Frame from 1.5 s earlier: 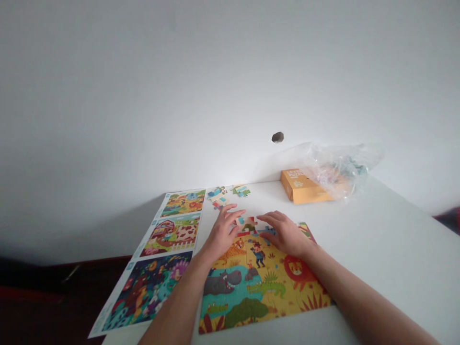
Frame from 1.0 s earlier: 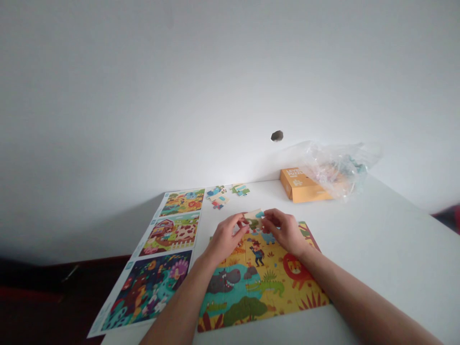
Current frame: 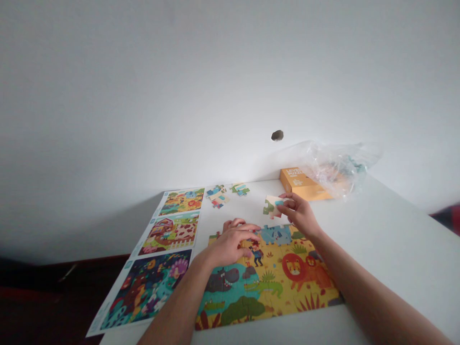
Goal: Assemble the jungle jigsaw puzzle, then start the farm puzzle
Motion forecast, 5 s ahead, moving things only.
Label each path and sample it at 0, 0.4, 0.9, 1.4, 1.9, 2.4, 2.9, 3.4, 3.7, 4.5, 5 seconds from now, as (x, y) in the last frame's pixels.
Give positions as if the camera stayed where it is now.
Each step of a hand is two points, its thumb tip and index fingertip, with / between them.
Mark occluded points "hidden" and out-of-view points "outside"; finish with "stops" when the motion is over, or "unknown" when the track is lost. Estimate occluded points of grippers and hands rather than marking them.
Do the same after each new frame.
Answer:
puzzle piece with small tree and red patch: (273, 206) (272, 213) (255, 231) (254, 228) (229, 209) (233, 209) (237, 211) stops
puzzle piece with teal and red stripes: (218, 201) (218, 201) (218, 201) (218, 201) (218, 201) (218, 201) (219, 206) (220, 210) (217, 211) (256, 224) (260, 220)
left hand: (252, 256)/(261, 244) (255, 246)/(258, 230) (253, 240)/(259, 220) (251, 238)/(255, 218) (229, 215)/(219, 201) (226, 217)/(224, 203) (228, 218)/(226, 206) (226, 217)/(223, 205) (219, 211)/(216, 201) (248, 225)/(251, 217) (238, 219)/(240, 210)
right hand: (279, 206)/(280, 199) (277, 207)/(278, 208) (264, 228)/(262, 223) (265, 230)/(259, 221) (266, 227)/(259, 220) (266, 228)/(259, 223) (272, 217)/(267, 217) (280, 209)/(276, 208) (279, 210)/(276, 209) (263, 224)/(261, 219) (266, 217)/(268, 214)

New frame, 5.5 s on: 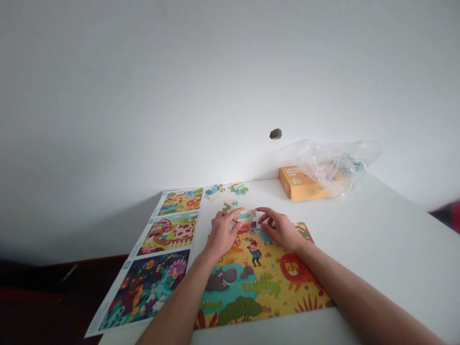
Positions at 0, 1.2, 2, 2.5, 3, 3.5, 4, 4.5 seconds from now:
puzzle piece with small tree and red patch: (230, 206) (230, 206) (230, 206) (226, 205) (228, 207) (227, 210) (228, 210) (224, 216)
left hand: (238, 222)/(243, 209) (245, 228)/(252, 225) (239, 224)/(241, 214) (233, 220)/(237, 214) (221, 217)/(220, 212) (224, 217)/(222, 216) (226, 217)/(225, 213) (223, 221)/(226, 210)
right hand: (265, 225)/(256, 211) (256, 240)/(250, 234) (252, 240)/(248, 218) (256, 234)/(253, 218) (259, 225)/(257, 218) (269, 209)/(266, 211) (268, 221)/(263, 211) (226, 197)/(233, 190)

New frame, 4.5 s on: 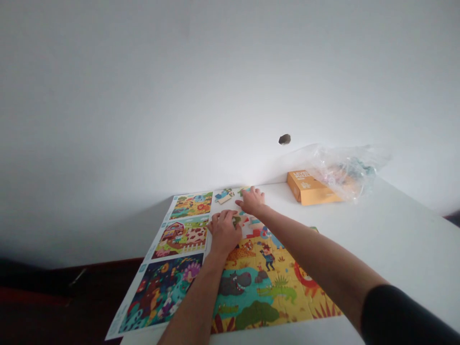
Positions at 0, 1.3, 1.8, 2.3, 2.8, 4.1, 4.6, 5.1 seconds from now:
puzzle piece with foliage and blue stripe: (249, 193) (277, 205) (268, 217) (272, 212) (271, 218) (270, 219) (270, 222) (276, 212)
left hand: (235, 224)/(237, 213) (236, 220)/(242, 215) (264, 238)/(260, 211) (252, 222)/(256, 211) (258, 232)/(264, 225) stops
right hand: (236, 200)/(243, 193) (279, 211)/(276, 199) (272, 215)/(270, 205) (277, 210)/(276, 203) (277, 215)/(273, 209) (278, 220)/(271, 204) (276, 220)/(272, 213) (281, 211)/(279, 209)

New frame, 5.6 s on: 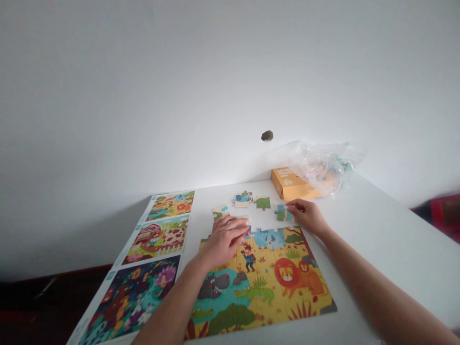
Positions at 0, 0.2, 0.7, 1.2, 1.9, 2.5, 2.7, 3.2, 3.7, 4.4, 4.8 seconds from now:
puzzle piece with foliage and blue stripe: (282, 213) (283, 215) (272, 214) (231, 225) (218, 213) stops
blue elephant puzzle piece: (241, 200) (241, 200) (241, 200) (241, 200) (241, 200) (242, 207) (243, 208) (244, 208) (243, 210) (244, 222) (255, 222)
left hand: (240, 236)/(251, 228) (242, 237)/(252, 231) (201, 226)/(210, 218) (208, 218)/(214, 213) (217, 218)/(214, 206) (236, 230)/(239, 219) (236, 230)/(240, 219) (236, 230)/(240, 219) (237, 226)/(238, 215) (238, 224)/(238, 225) (240, 235)/(246, 220)
right hand: (289, 206)/(286, 205) (287, 208)/(284, 208) (279, 210)/(276, 207) (241, 223)/(237, 219) (260, 211)/(260, 198) (249, 216)/(245, 203) (251, 215)/(245, 205) (252, 216)/(245, 203) (248, 211)/(248, 214) (251, 221)/(248, 216) (265, 222)/(263, 215)

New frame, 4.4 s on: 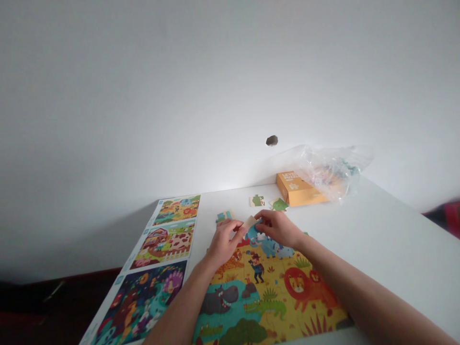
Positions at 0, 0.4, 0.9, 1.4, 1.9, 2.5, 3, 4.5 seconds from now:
blue elephant puzzle piece: (251, 227) (262, 227) (262, 229) stops
left hand: (245, 229)/(245, 230) (247, 240)/(253, 225) (248, 240)/(257, 232) (249, 240)/(259, 233) (249, 239)/(258, 233) (248, 239)/(258, 235) (248, 240)/(259, 234) (251, 242)/(260, 231)
right hand: (258, 226)/(255, 221) (272, 227)/(270, 220) (270, 228)/(266, 216) (269, 229)/(265, 217) (270, 230)/(265, 218) (269, 230)/(261, 223) (268, 230)/(261, 223) (262, 244)/(263, 222)

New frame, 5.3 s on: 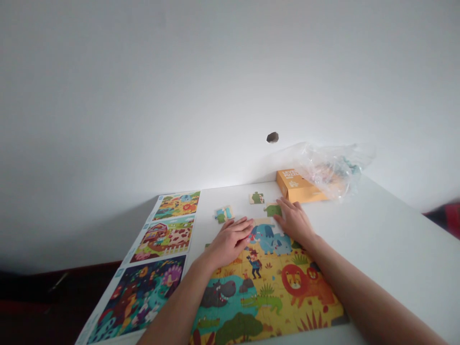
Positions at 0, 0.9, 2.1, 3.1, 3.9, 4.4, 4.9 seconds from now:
puzzle piece with foliage and blue stripe: (224, 214) (223, 213) (224, 214) (245, 213) (239, 213) (237, 215) (227, 212)
green treetop puzzle piece: (273, 210) (275, 208) (275, 209) (252, 229) (252, 229) (252, 229) (240, 217)
cream puzzle piece with green tree: (257, 198) (257, 198) (257, 198) (257, 198) (257, 198) (268, 209) (269, 209)
left hand: (248, 239)/(258, 227) (228, 223)/(230, 211) (219, 215)/(218, 207) (242, 229)/(247, 222) (239, 227)/(244, 221) (244, 233)/(247, 226) (233, 223)/(236, 216)
right hand: (277, 214)/(277, 202) (282, 211)/(275, 198) (281, 206)/(282, 204) (216, 308)/(230, 259) (254, 229)/(253, 211) (268, 214)/(266, 205) (273, 214)/(268, 202)

